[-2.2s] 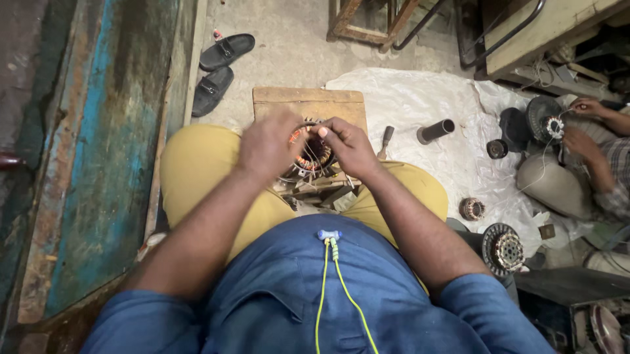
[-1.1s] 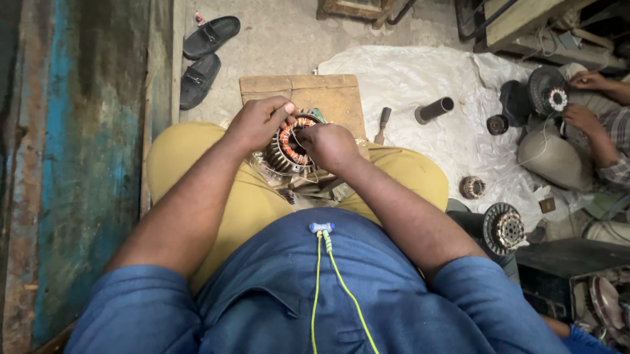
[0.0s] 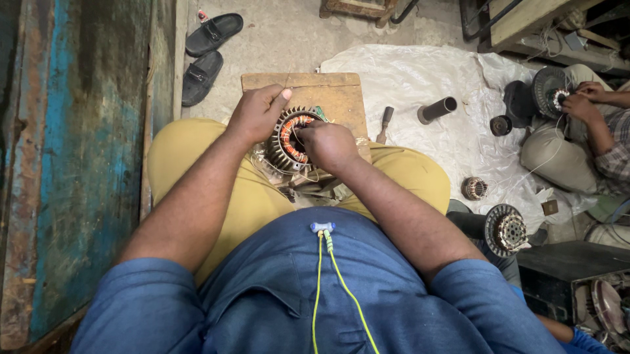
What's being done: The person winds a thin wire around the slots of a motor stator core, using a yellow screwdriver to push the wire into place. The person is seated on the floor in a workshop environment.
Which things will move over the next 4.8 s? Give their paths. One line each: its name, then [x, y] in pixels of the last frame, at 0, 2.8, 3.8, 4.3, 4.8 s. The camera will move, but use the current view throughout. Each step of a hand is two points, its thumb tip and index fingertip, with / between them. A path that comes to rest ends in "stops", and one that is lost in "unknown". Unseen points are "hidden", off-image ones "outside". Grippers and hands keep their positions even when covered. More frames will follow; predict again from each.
thin white lacing string: [295, 134] [309, 143] [301, 138] [299, 137] [297, 131]
right hand: [307, 141]/[298, 134] [373, 179]/[367, 171] [308, 149]/[308, 139] [305, 147]/[300, 145] [314, 151]/[310, 149]

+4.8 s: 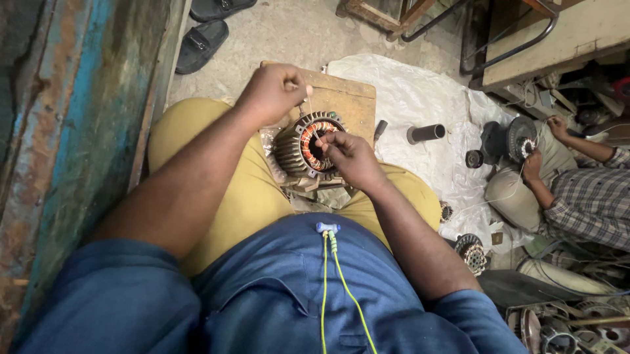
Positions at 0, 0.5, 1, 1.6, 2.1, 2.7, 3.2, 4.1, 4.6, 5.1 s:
thin white lacing string: [312, 123] [315, 129] [315, 131] [307, 114] [299, 101] [301, 104] [298, 100] [288, 85] [306, 82] [317, 70]
left hand: [307, 89]/[300, 90] [274, 56]/[250, 5] [303, 116]/[303, 111] [296, 93]/[290, 91] [288, 76]/[278, 76] [287, 74]/[278, 73] [278, 64]/[269, 66] [262, 44]/[258, 46] [279, 31]/[274, 21] [297, 31]/[291, 30]
right hand: [325, 148]/[319, 144] [323, 145]/[319, 142] [323, 145]/[320, 141] [322, 146]/[319, 141] [321, 148]/[319, 142] [320, 144]/[322, 140] [317, 145]/[320, 137] [319, 147]/[319, 133] [331, 118]/[331, 100] [333, 98]/[325, 106]

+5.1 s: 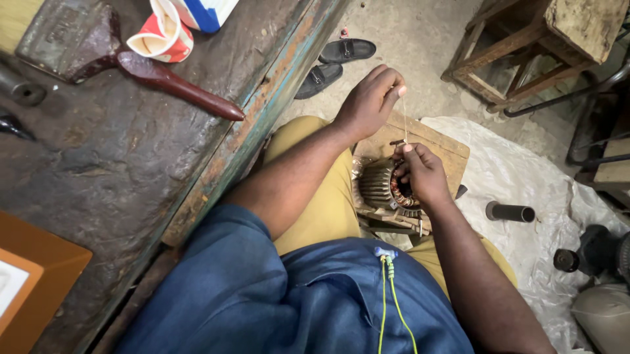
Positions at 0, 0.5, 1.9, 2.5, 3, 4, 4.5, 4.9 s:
thin white lacing string: [405, 122] [405, 119] [394, 142] [402, 167] [412, 187] [434, 215] [431, 214] [439, 220]
left hand: [403, 88]/[398, 87] [405, 89]/[400, 87] [399, 125]/[392, 117] [396, 140]/[372, 132] [397, 127]/[371, 125] [392, 118]/[368, 118] [383, 131]/[364, 125] [385, 132]/[366, 125]
right hand: [408, 148]/[398, 154] [407, 147]/[403, 160] [400, 163]/[388, 167] [413, 197]/[404, 197] [434, 238]/[423, 233] [463, 280]/[455, 270] [476, 293]/[469, 280] [491, 299]/[480, 289]

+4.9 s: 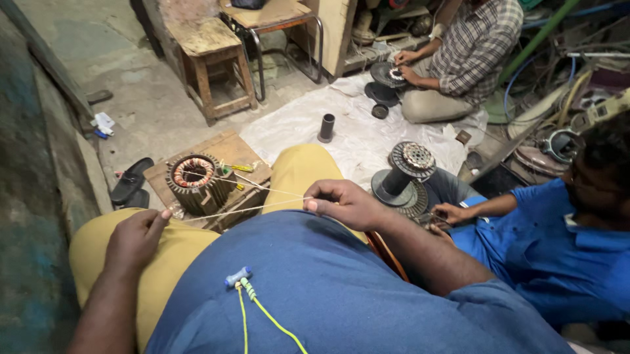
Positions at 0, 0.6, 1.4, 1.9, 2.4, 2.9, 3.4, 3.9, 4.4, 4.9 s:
thin white lacing string: [256, 206] [263, 229] [256, 203] [266, 173] [214, 179] [237, 159] [247, 167] [251, 174] [258, 182] [268, 184]
left hand: [169, 213]/[161, 222] [159, 213]/[156, 222] [163, 206]/[163, 205] [167, 190]/[164, 183] [205, 167]/[204, 163] [226, 159]/[226, 154] [235, 167]/[236, 162] [245, 178]/[245, 170] [250, 184]/[250, 180] [248, 189]/[250, 193]
right hand: [310, 206]/[306, 207] [315, 238]/[312, 233] [336, 205]/[330, 203] [371, 163]/[365, 169] [343, 129]/[349, 112] [245, 164]/[244, 161] [262, 172]/[260, 167] [261, 178]/[258, 174] [268, 186]/[265, 184] [294, 184]/[292, 186]

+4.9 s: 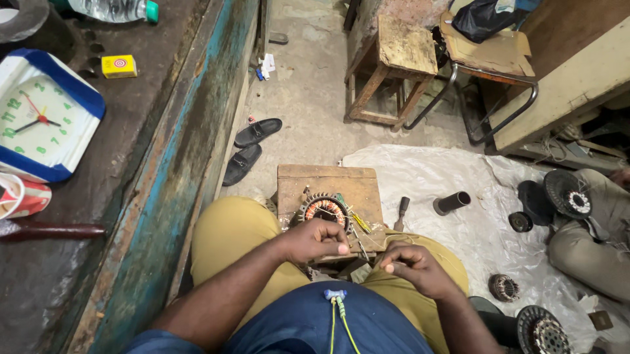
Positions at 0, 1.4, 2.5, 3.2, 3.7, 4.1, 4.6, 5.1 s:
thin white lacing string: [364, 253] [361, 245] [355, 238] [355, 238] [351, 249] [351, 231] [317, 211] [321, 212]
left hand: [346, 251]/[344, 252] [347, 248]/[344, 248] [339, 235]/[347, 233] [338, 236]/[337, 238] [324, 238]/[324, 240] [314, 214]/[316, 214] [294, 191]/[295, 189] [307, 202]/[309, 201]
right hand: [387, 268]/[384, 267] [376, 258]/[370, 238] [359, 254]/[358, 245] [358, 260]/[356, 253] [375, 266]/[372, 261] [391, 240]/[389, 226] [338, 234]/[333, 219] [338, 213]/[335, 207]

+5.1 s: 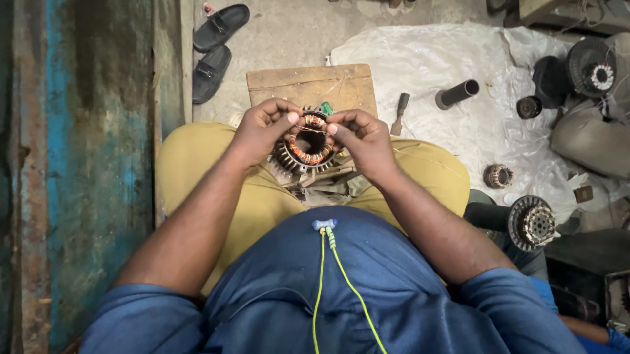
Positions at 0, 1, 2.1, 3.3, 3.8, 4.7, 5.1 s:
thin white lacing string: [313, 128] [355, 150] [344, 122] [343, 141] [341, 140] [342, 137] [336, 135]
left hand: [295, 117]/[298, 114] [285, 126]/[285, 119] [342, 74]/[342, 66] [331, 184]/[331, 175] [297, 163]/[295, 157] [291, 153]/[288, 147] [289, 150]/[287, 144]
right hand: [333, 128]/[330, 120] [348, 130]/[353, 123] [348, 126]/[349, 121] [325, 158]/[324, 154] [327, 164]/[325, 159] [324, 164]/[325, 155] [318, 170]/[315, 162]

